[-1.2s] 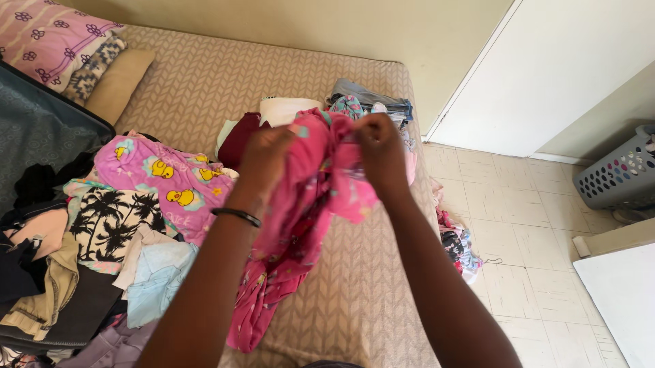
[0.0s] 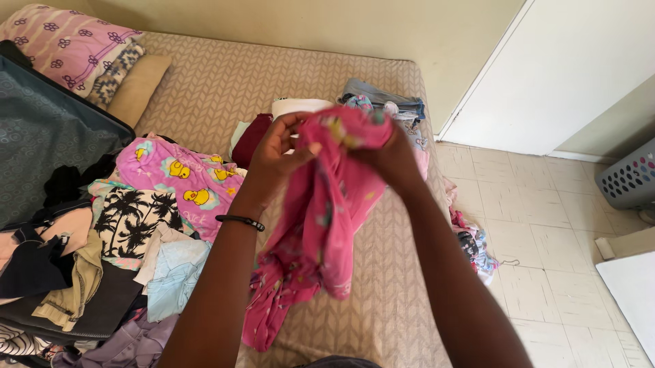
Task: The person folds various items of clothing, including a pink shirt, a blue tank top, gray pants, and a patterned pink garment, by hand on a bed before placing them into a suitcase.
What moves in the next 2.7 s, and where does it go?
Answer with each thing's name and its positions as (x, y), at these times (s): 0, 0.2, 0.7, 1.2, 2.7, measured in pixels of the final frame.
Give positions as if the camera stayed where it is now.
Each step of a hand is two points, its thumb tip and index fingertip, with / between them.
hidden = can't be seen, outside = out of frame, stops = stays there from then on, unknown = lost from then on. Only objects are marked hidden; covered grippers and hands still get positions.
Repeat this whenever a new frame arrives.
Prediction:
pink patterned garment: (317, 210) (341, 187) (343, 178) (364, 174) (360, 191)
left hand: (316, 144)/(312, 117) (341, 170)/(315, 114) (282, 172)/(284, 166) (328, 257)/(326, 237) (318, 258)/(311, 247)
right hand: (345, 153)/(359, 120) (352, 97)/(382, 67) (392, 85)/(416, 55) (401, 86)/(412, 62) (414, 107)/(418, 77)

